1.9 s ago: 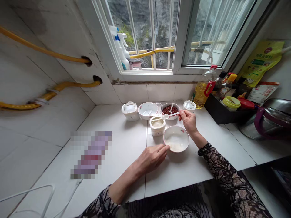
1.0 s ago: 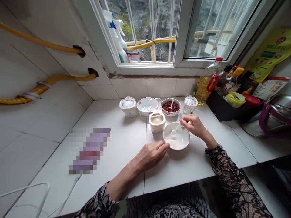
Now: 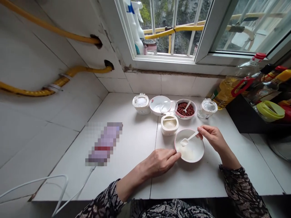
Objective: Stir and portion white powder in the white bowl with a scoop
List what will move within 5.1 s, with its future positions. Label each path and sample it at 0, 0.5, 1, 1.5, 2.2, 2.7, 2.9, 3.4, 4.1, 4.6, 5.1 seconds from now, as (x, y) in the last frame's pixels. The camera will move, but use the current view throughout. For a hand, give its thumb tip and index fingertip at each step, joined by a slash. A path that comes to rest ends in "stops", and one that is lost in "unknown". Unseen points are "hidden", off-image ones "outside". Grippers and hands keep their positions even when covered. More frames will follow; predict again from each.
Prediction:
small white plastic scoop: (190, 138) (194, 136) (186, 121) (189, 125) (187, 135) (186, 140) (187, 140) (187, 139) (191, 135) (181, 121) (187, 127)
right hand: (198, 128)/(201, 139) (201, 127)/(203, 136) (197, 120)/(194, 127) (202, 126)/(199, 131) (195, 129)/(195, 134) (191, 132)/(190, 138) (193, 130)/(192, 136) (193, 130)/(192, 136) (198, 125)/(199, 133) (193, 122)/(190, 125) (200, 125)/(197, 130)

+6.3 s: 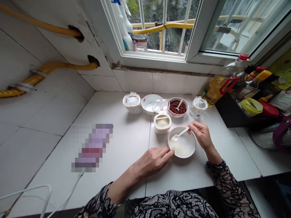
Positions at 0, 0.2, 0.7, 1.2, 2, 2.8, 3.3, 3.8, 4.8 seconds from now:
small white plastic scoop: (181, 134) (181, 133) (176, 121) (176, 120) (177, 137) (178, 135) (177, 119) (178, 122) (179, 135)
right hand: (188, 124)/(190, 133) (189, 123)/(191, 133) (186, 120)/(183, 125) (187, 125)/(184, 125) (183, 128)/(185, 136) (186, 125)/(187, 134) (188, 117)/(185, 123) (190, 123)/(186, 127) (185, 125)/(186, 133)

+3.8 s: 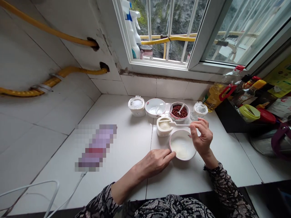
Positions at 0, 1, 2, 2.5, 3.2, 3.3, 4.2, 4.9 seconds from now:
small white plastic scoop: (180, 125) (180, 137) (180, 133) (175, 124) (184, 131) (181, 135) (179, 142) (179, 141)
right hand: (191, 126)/(188, 130) (186, 129)/(188, 136) (188, 124)/(188, 132) (185, 123)/(181, 126) (194, 125)/(192, 131) (189, 130)/(188, 134) (186, 140)/(186, 143) (184, 137)/(184, 142)

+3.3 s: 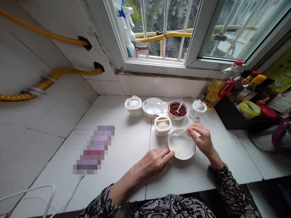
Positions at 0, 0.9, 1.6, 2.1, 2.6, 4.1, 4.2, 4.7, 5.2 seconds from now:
small white plastic scoop: (180, 134) (178, 141) (177, 140) (181, 139) (181, 126) (179, 139) (179, 139) (178, 140) (184, 136)
right hand: (188, 129)/(186, 133) (185, 139)/(184, 142) (182, 136)/(183, 141) (189, 130)/(189, 137) (189, 121)/(188, 128) (186, 131)/(185, 137) (186, 131)/(185, 137) (184, 132)/(184, 138) (192, 128)/(191, 136)

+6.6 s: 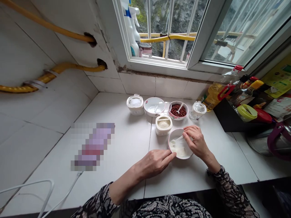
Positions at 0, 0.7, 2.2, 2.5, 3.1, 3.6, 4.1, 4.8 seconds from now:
small white plastic scoop: (178, 139) (181, 137) (175, 121) (183, 137) (182, 138) (179, 140) (182, 138) (172, 121)
right hand: (184, 133)/(183, 138) (189, 129)/(189, 137) (186, 122)/(183, 125) (187, 130)/(188, 135) (188, 131)/(187, 136) (185, 132)/(184, 137) (189, 128)/(188, 135) (179, 119)/(178, 122)

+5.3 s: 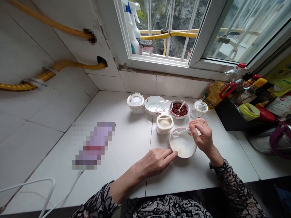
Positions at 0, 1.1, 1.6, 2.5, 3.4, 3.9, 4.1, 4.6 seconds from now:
small white plastic scoop: (181, 132) (182, 135) (181, 136) (177, 135) (176, 119) (179, 136) (179, 138) (183, 134)
right hand: (191, 126)/(189, 131) (191, 126)/(190, 135) (189, 127)/(189, 135) (185, 126)/(185, 135) (184, 120)/(182, 124) (184, 131)/(184, 136) (184, 131)/(184, 137) (191, 124)/(188, 132)

